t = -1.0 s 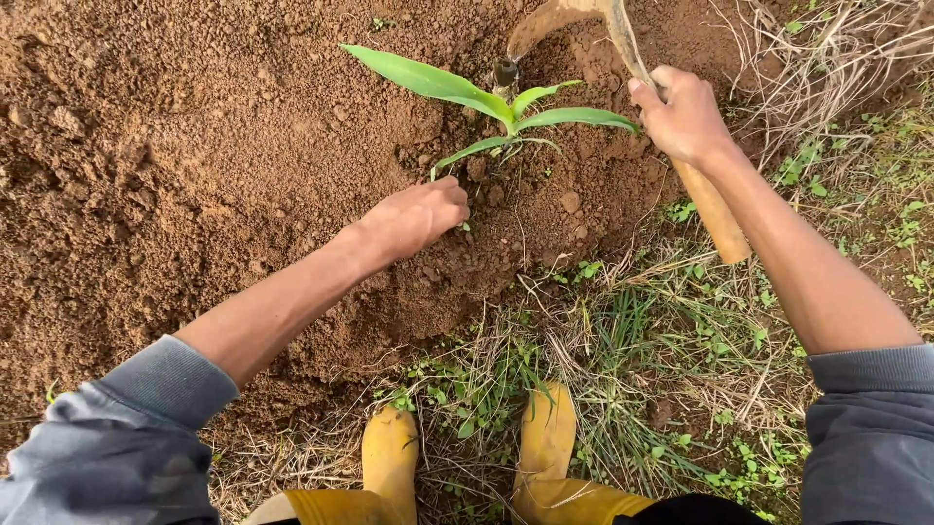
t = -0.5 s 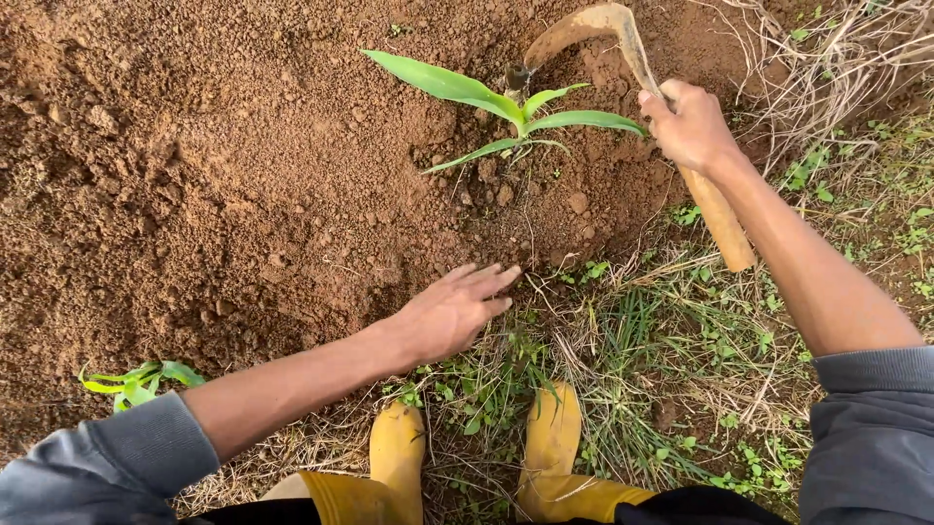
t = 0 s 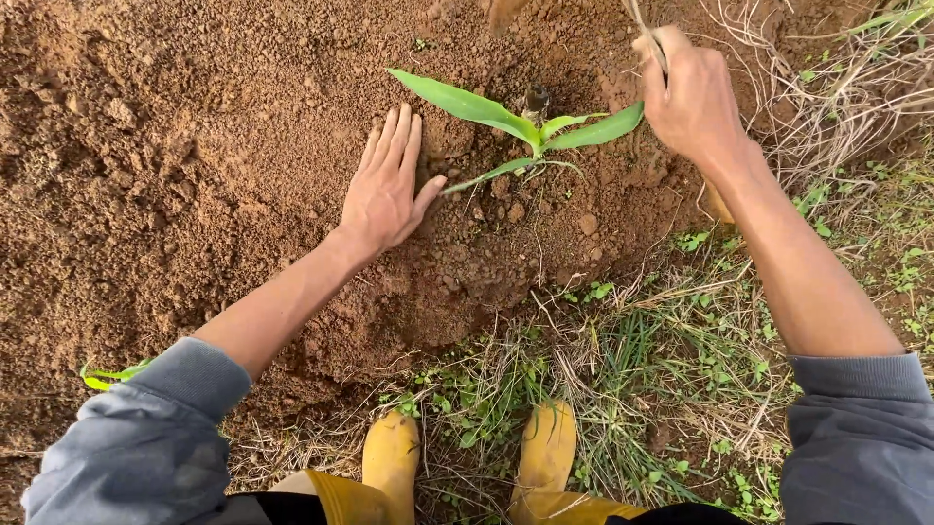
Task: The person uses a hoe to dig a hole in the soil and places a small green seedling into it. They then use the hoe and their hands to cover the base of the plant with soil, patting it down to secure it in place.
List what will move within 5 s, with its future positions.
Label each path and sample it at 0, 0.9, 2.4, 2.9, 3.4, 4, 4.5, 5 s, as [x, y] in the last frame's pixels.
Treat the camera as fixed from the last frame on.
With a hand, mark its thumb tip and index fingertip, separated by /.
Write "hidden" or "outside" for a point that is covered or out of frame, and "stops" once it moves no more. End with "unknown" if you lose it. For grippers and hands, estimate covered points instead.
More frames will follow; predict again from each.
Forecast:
sickle-shaped hoe with wooden handle: [657, 61] [586, 55] [633, 92] [696, 112] [626, 63] outside [614, 14] outside
left hand: [446, 178]/[419, 118] [433, 182]/[405, 118] [460, 117]/[459, 70] [489, 143]/[511, 108] [470, 95]/[443, 41] [475, 94]/[442, 33] [480, 100]/[443, 42] [472, 85]/[416, 12]
right hand: [651, 56]/[638, 59] [615, 71]/[603, 71] [644, 105]/[640, 94] [690, 58]/[687, 75] [622, 70]/[621, 62] outside outside/[596, 9] outside

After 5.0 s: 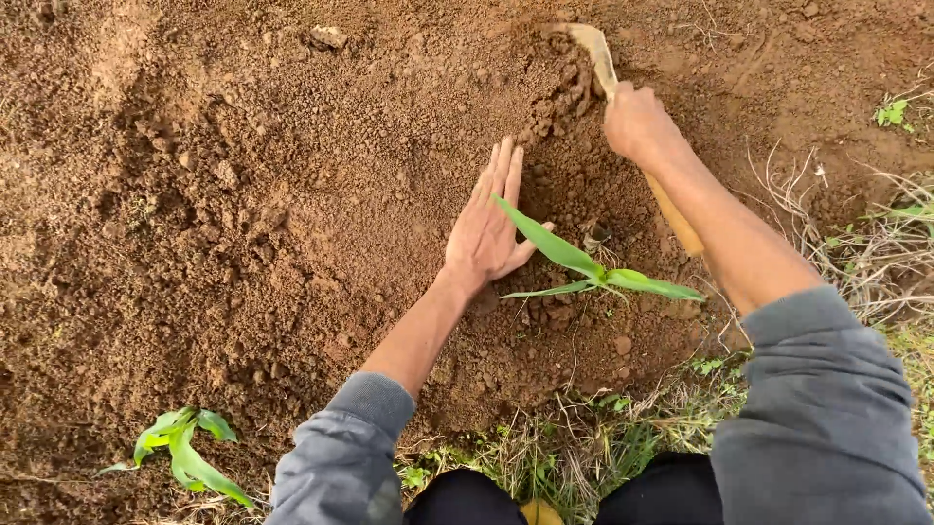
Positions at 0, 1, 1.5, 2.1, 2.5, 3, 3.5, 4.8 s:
sickle-shaped hoe with wooden handle: [625, 114] [598, 179] [631, 182] [533, 125] [547, 188] [536, 131] [593, 174] [702, 259]
left hand: [556, 223]/[519, 150] [483, 163]/[444, 136] [519, 262]/[499, 227] [518, 286]/[520, 264] [446, 295]/[419, 269] [474, 259]/[434, 234] [535, 323]/[490, 295] [552, 278]/[573, 251]
right hand: [620, 114]/[618, 111] [601, 187]/[609, 192] [631, 185]/[625, 182] [539, 142]/[544, 141] [561, 206]/[567, 198] [540, 145]/[546, 139] [576, 188]/[564, 175] [693, 257]/[690, 256]

